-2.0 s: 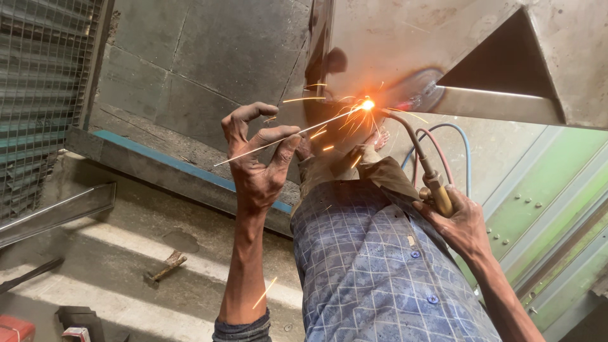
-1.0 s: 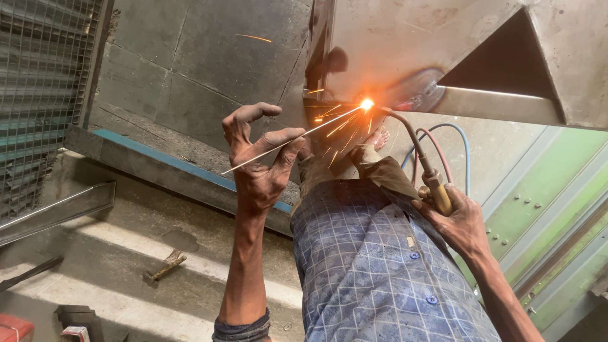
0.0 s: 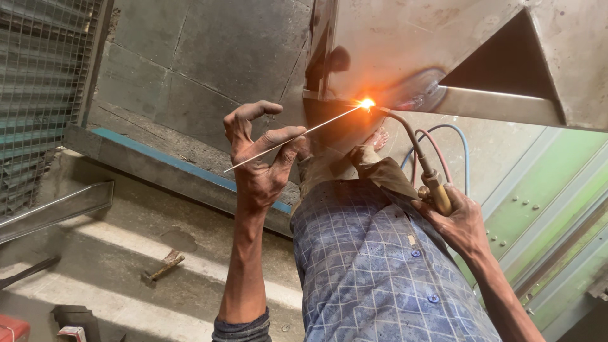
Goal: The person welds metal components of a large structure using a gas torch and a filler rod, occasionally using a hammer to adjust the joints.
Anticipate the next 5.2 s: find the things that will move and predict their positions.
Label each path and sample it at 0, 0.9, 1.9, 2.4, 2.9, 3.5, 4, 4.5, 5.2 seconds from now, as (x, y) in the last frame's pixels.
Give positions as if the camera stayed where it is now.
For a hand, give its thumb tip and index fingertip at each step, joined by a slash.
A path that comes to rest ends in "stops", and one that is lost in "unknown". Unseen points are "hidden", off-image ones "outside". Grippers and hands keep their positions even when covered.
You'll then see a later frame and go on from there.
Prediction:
gas welding torch with brass handle: (426, 166) (424, 166) (427, 164) (443, 168) (405, 159) (404, 156) stops
thin metal filler rod: (293, 140) (294, 141) (253, 127) (219, 117) (306, 95) (299, 87) (302, 91) (294, 81) (299, 83)
left hand: (308, 143)/(304, 134) (309, 146)/(306, 136) (259, 127)/(260, 120) (217, 118)/(220, 111) (308, 92)/(306, 82) (305, 94)/(303, 82) (304, 100)/(302, 89) (297, 87)/(294, 79) (303, 91)/(301, 79)
right hand: (416, 208)/(426, 195) (414, 207)/(424, 196) (418, 205)/(426, 196) (426, 200)/(428, 201) (388, 193)/(396, 183) (384, 191)/(393, 181) stops

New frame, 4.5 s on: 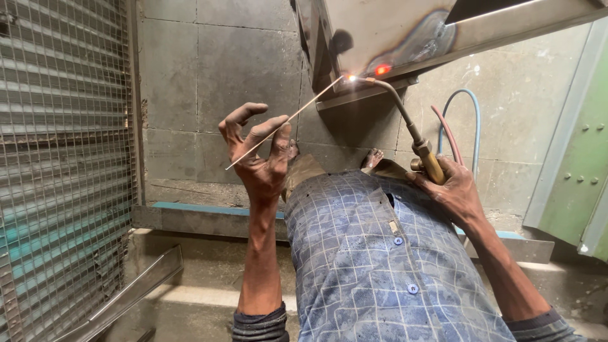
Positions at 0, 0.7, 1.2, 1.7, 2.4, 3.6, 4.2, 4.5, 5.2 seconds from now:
left hand: (288, 127)/(284, 122) (295, 128)/(289, 121) (296, 130)/(291, 122) (299, 132)/(293, 124) (300, 131)/(295, 123) stops

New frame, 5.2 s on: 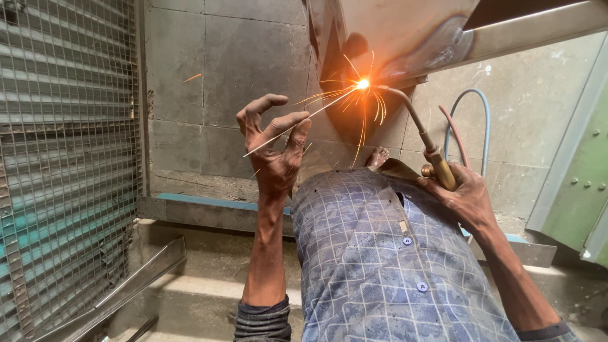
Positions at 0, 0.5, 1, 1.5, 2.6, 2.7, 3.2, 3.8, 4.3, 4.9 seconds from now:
thin metal filler rod: (301, 122) (303, 123) (300, 122) (303, 124) (309, 129) (312, 130) (315, 134) (300, 121) (293, 111) (282, 109)
left hand: (312, 127)/(306, 117) (314, 126)/(310, 120) (311, 125)/(307, 119) (315, 127)/(311, 120) (322, 129)/(318, 122) (324, 129)/(320, 123) (326, 128)/(324, 125) (310, 121)/(307, 117) (303, 115)/(299, 109) (288, 111)/(284, 108)

